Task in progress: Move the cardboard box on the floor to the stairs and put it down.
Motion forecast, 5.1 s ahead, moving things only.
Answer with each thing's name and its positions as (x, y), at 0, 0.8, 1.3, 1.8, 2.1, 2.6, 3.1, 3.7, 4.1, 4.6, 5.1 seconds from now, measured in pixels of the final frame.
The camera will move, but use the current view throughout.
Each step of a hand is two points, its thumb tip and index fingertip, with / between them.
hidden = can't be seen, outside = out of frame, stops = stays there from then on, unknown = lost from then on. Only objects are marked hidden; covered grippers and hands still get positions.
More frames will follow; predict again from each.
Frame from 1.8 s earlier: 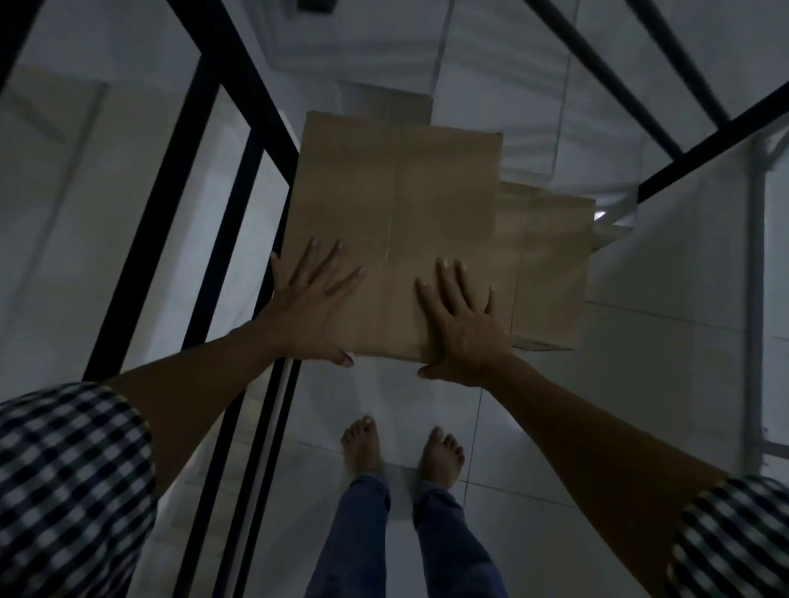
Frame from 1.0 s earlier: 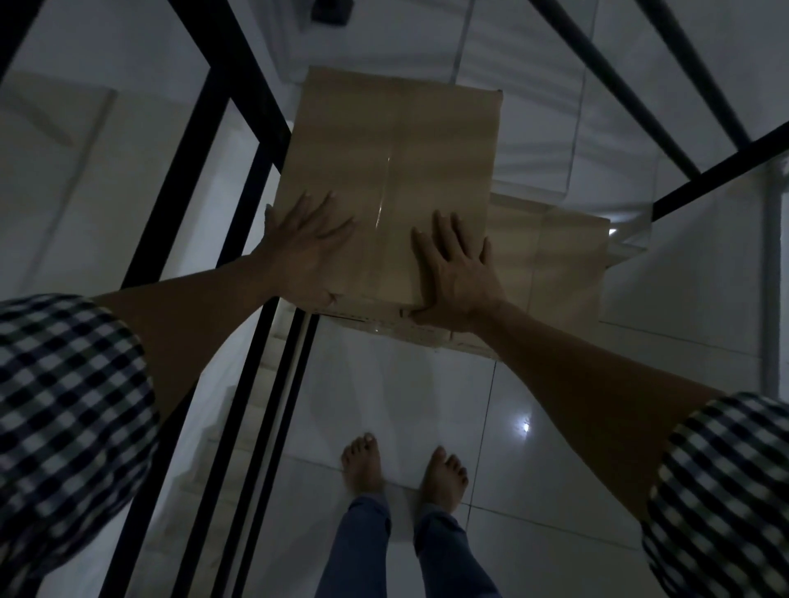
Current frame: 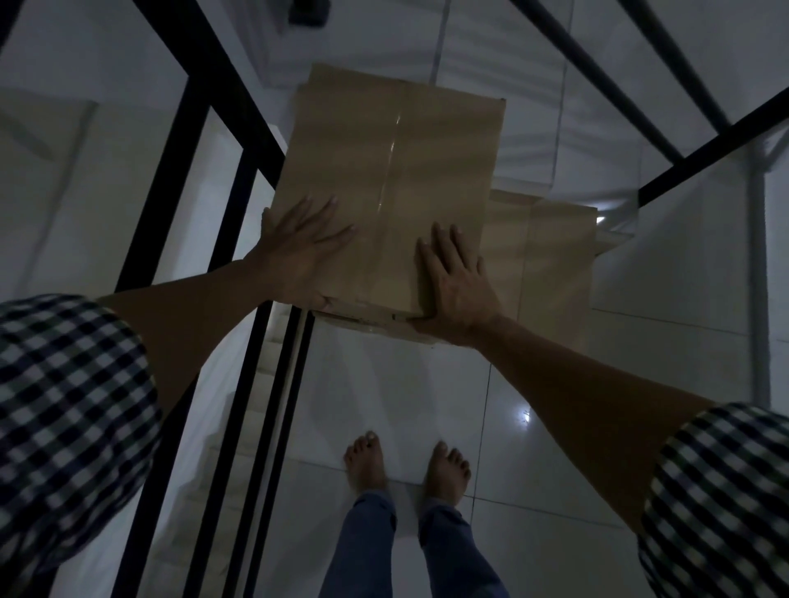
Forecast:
plain-topped cardboard box: (388, 197) (361, 202) stops
left hand: (338, 313)/(357, 220) (461, 366)/(426, 263) outside unknown
right hand: (404, 323)/(427, 234) (474, 370)/(551, 271) outside unknown

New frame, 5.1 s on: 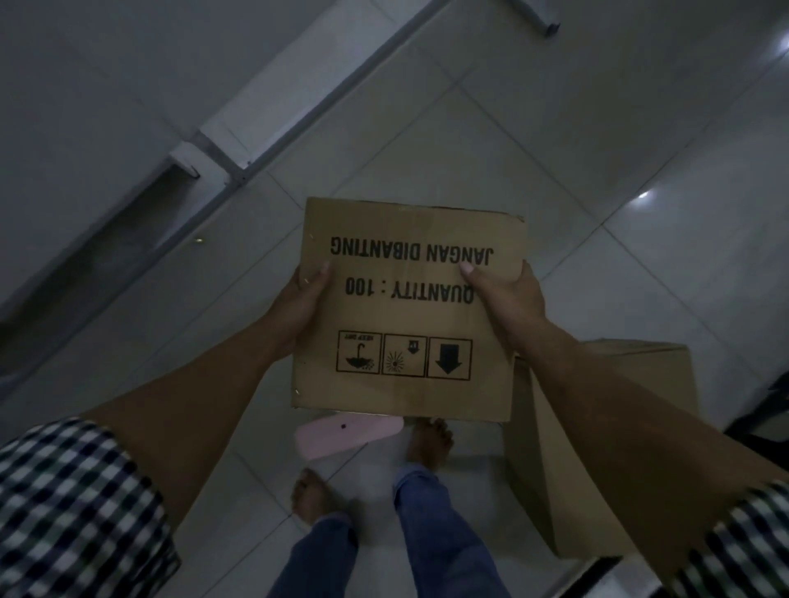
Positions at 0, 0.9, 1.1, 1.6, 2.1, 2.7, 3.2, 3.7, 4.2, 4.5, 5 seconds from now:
cardboard box with black print: (407, 308) outside outside outside outside outside outside outside outside outside outside
left hand: (330, 259)/(331, 260) outside outside unknown
right hand: (460, 261)/(496, 255) outside outside unknown

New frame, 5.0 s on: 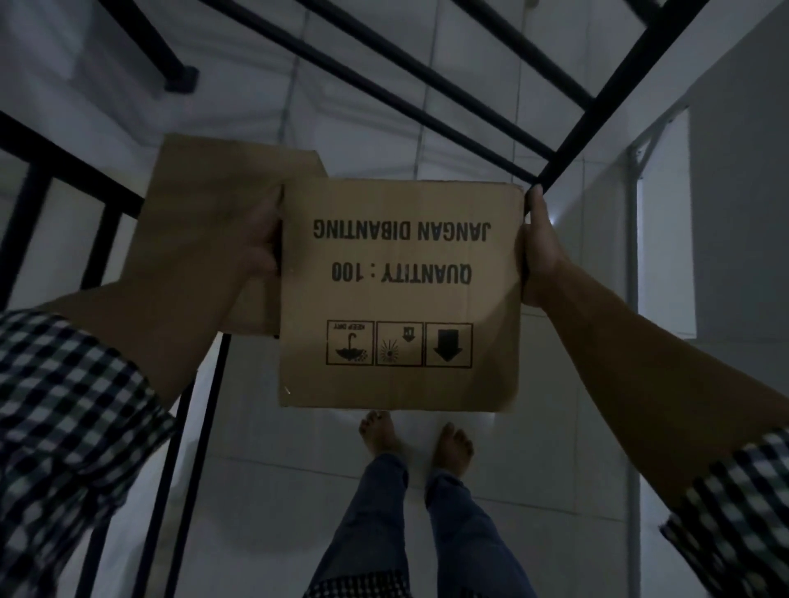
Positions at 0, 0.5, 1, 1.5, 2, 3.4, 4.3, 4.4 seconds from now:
cardboard box with black print: (394, 282) (399, 280) (392, 264) (391, 256) (382, 247) (337, 372) hidden hidden

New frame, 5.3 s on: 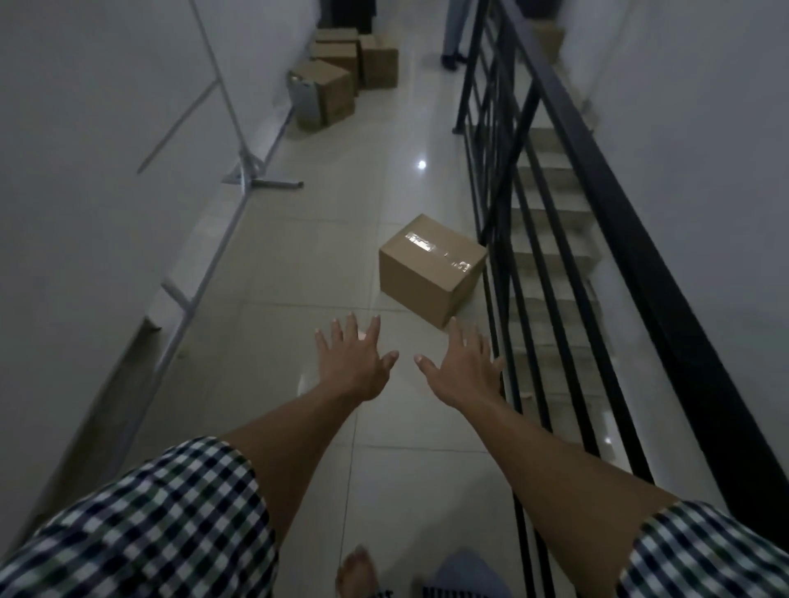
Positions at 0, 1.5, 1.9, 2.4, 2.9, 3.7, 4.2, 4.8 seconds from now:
cardboard box with wide tape: (432, 268) (432, 268) (431, 265) (423, 267) (420, 267) (356, 175) (261, 202) outside
left hand: (397, 345)/(374, 309) (435, 254)/(414, 249) (431, 267)/(408, 270) (413, 260)/(390, 256) (406, 255)/(387, 250) (335, 169)/(316, 160) (268, 212)/(215, 210) outside
right hand: (418, 351)/(458, 317) (458, 239)/(468, 226) (457, 243)/(469, 236) (449, 250)/(466, 250) (445, 247)/(455, 244) (397, 135)/(396, 124) (307, 136)/(282, 120) (122, 484)/(26, 472)

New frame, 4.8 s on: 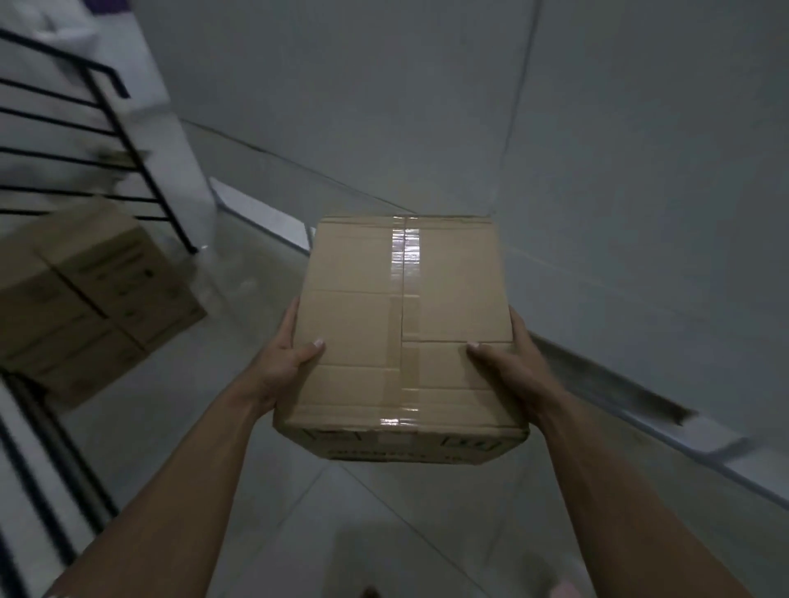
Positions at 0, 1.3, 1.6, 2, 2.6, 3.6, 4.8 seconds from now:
cardboard box with wide tape: (403, 335) (90, 186) (14, 168) outside outside outside outside
left hand: (323, 341)/(306, 293) (37, 219)/outside outside outside outside outside outside
right hand: (468, 345)/(498, 304) (137, 173)/(143, 156) (69, 160)/(78, 145) outside outside outside outside

